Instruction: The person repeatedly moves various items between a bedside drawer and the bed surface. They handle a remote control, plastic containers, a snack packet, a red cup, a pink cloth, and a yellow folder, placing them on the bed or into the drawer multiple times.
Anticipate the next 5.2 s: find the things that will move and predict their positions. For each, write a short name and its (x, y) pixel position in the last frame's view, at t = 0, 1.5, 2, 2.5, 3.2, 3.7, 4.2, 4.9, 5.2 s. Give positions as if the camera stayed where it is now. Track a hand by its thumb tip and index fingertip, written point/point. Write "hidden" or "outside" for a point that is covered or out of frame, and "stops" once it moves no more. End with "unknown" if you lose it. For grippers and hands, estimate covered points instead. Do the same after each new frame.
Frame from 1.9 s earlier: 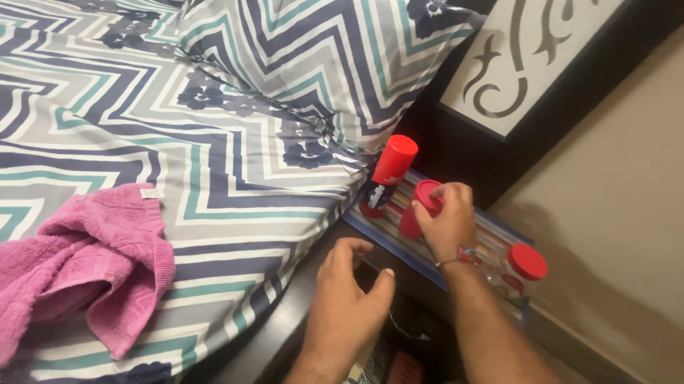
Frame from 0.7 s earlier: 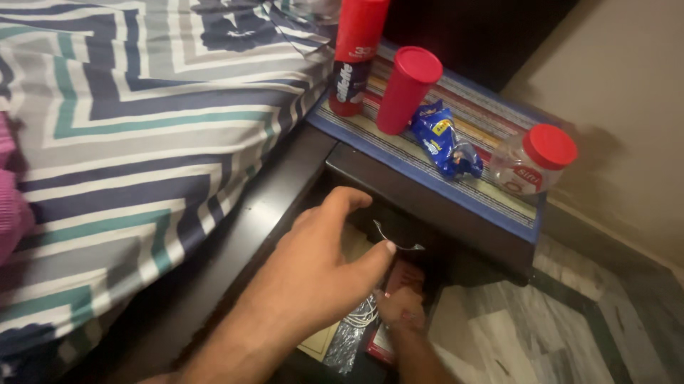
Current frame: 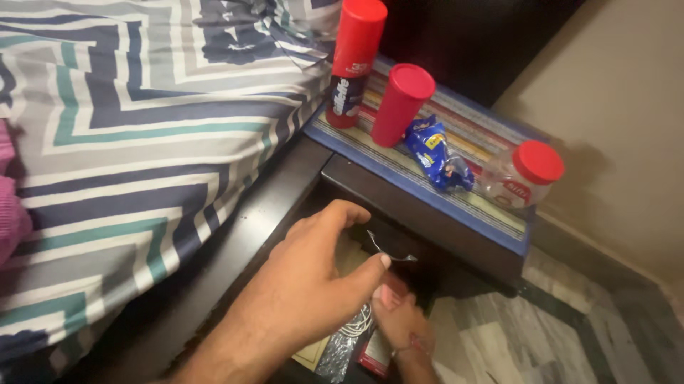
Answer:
pink slotted soap case: (393, 289) (460, 120) stops
red perfume box: (376, 352) (376, 352) (365, 350) (398, 332) (502, 199) (511, 184) (496, 199) stops
shaker bottle with red lid: hidden hidden hidden hidden hidden hidden hidden (361, 310) (360, 191)
left hand: (383, 261)/(359, 214) (373, 239)/(352, 198) (382, 266)/(363, 223) (388, 262)/(362, 220) (393, 265)/(370, 221) (387, 256)/(361, 216) (351, 224)/(315, 177) (311, 210)/(282, 168) (214, 168)/(189, 140)
right hand: (372, 296)/(400, 300) (398, 245)/(397, 238) (360, 379)/(375, 312) (401, 322)/(386, 297) (505, 197)/(534, 162) (504, 195)/(514, 168) (314, 291)/(323, 284) (373, 317)/(404, 289) (371, 195)/(438, 141)

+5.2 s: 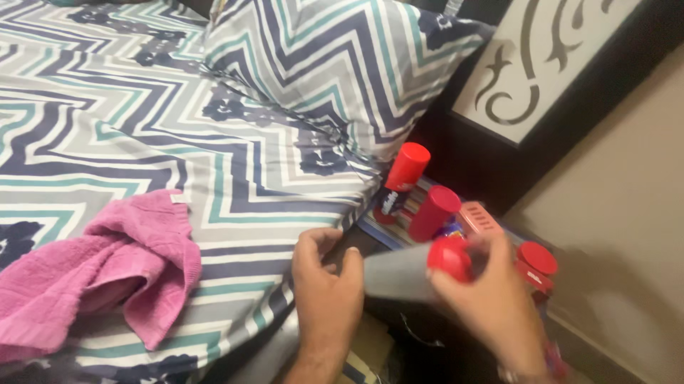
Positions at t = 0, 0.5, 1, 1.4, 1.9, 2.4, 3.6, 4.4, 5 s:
shaker bottle with red lid: (417, 270) (370, 215) (369, 214) (380, 202) (293, 137) (283, 128) (286, 143) stops
folded yellow paper bag: hidden hidden hidden hidden hidden hidden outside outside (399, 312)
left hand: (352, 250)/(335, 232) (328, 249)/(315, 233) (345, 251)/(333, 238) (342, 248)/(309, 223) (317, 250)/(246, 214) (311, 247)/(242, 210) (394, 263)/(375, 251) (396, 268)/(378, 254) (271, 247)/(237, 221)
right hand: (433, 273)/(474, 242) (363, 194)/(383, 163) (358, 208)/(393, 158) (372, 186)/(406, 142) (280, 118)/(308, 72) (276, 122)/(303, 59) (379, 383)/(383, 378) (375, 375)/(382, 375) (427, 319)/(427, 287)

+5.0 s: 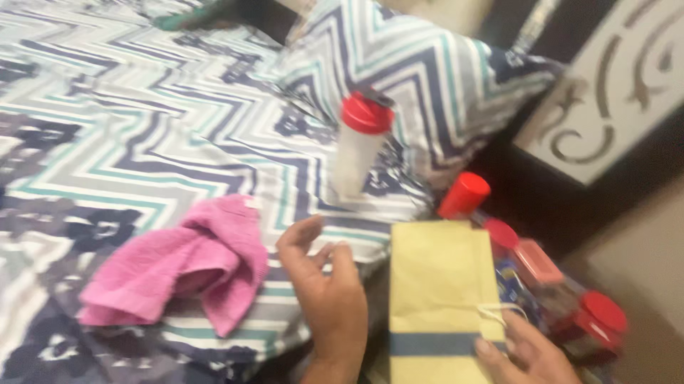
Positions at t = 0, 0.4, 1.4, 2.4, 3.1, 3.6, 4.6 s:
folded yellow paper bag: (445, 331) (279, 197) (289, 252) stops
folded yellow paper bag: hidden hidden outside outside outside (414, 378) (462, 294)
left hand: (339, 247)/(312, 221) (279, 230)/(247, 206) (430, 358)/(414, 317) (426, 351)/(405, 306) (418, 352)/(399, 310) (431, 352)/(408, 304) (442, 289)/(440, 257)
right hand: (477, 341)/(477, 310) (291, 190)/(296, 155) outside outside outside (430, 365)/(419, 374) (507, 308)/(519, 280)

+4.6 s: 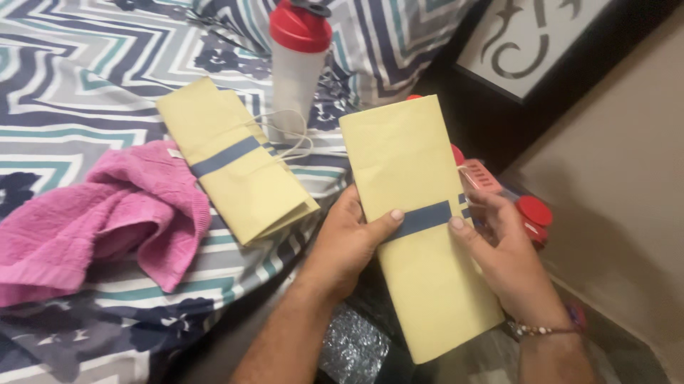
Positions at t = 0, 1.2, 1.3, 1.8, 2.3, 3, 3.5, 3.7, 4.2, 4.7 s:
folded yellow paper bag: (419, 222) (187, 133) stops
clear crinkled plastic bag: (353, 347) (353, 347) (353, 347) (353, 347) (351, 333) (356, 340) (421, 302) (442, 213) (168, 105) (184, 99)
pink towel: (109, 219) (109, 219) (109, 219) (109, 219) (109, 219) (109, 219) (109, 219) (109, 219) (109, 219) (110, 193)
left hand: (398, 215)/(394, 188) (342, 178)/(350, 175) (361, 190)/(374, 197) (387, 259)/(353, 224) (388, 257)/(354, 221) (388, 259)/(359, 225) (362, 224)/(339, 188) (277, 186)/(241, 156) (115, 188)/(22, 158) (36, 173)/outside
right hand: (457, 225)/(467, 200) (344, 200)/(354, 167) (369, 234)/(383, 203) (358, 356)/(377, 353) (349, 343)/(356, 355) (374, 338)/(384, 341) (482, 326)/(482, 307) (467, 260)/(466, 241) (180, 93)/(206, 58) (170, 178)/(182, 156)

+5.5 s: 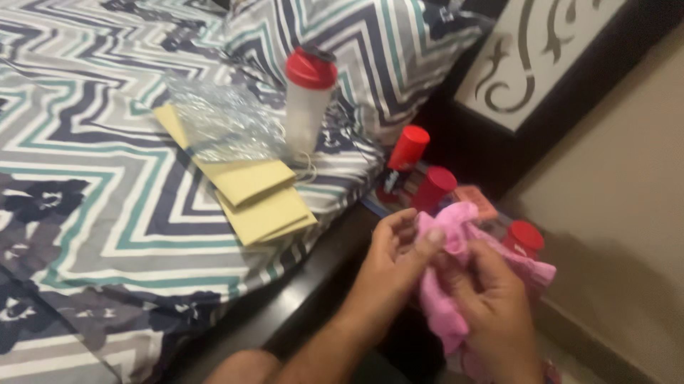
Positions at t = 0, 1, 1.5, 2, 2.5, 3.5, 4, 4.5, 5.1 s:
pink towel: (465, 267) (468, 363) (413, 313) (420, 328) (369, 335) (369, 376) (398, 333) (393, 356) (392, 367)
left hand: (434, 234)/(415, 210) (482, 341)/(492, 286) (437, 250)/(429, 249) (362, 261)/(355, 237) (351, 307)/(344, 276) (362, 286)/(351, 265) (370, 295)/(353, 275) (373, 297)/(362, 272) (390, 297)/(385, 265)
right hand: (439, 258)/(440, 246) (486, 299)/(458, 294) (433, 338)/(420, 332) (415, 318)/(419, 308) (341, 304)/(343, 299) (369, 380)/(363, 376) (414, 335)/(416, 334) (390, 375)/(392, 369) outside

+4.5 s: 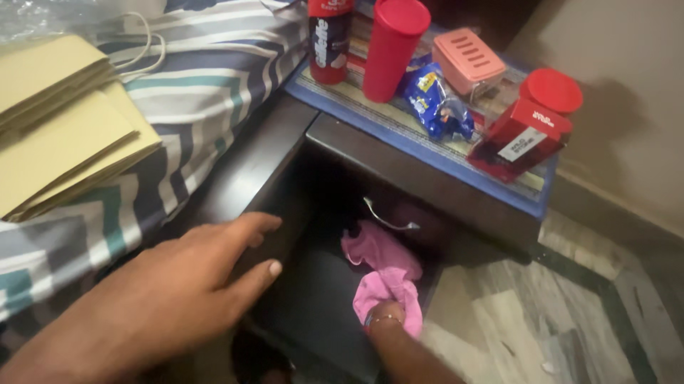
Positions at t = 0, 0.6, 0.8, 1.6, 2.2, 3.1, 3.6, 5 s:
pink towel: (385, 277) (381, 292) (382, 314) (333, 317) (313, 311) (601, 347) outside hidden
left hand: (266, 271)/(260, 226) (274, 279)/(270, 218) (275, 276)/(267, 213) (247, 262)/(222, 193) (256, 257)/(228, 179) (334, 298)/(324, 251) outside/(423, 269) unknown
right hand: (374, 307)/(377, 299) (358, 344)/(357, 331) (352, 361)/(350, 348) (276, 282)/(270, 276) (284, 309)/(265, 300) (627, 298)/(628, 269) (573, 359)/(516, 288) (32, 255)/(47, 162)

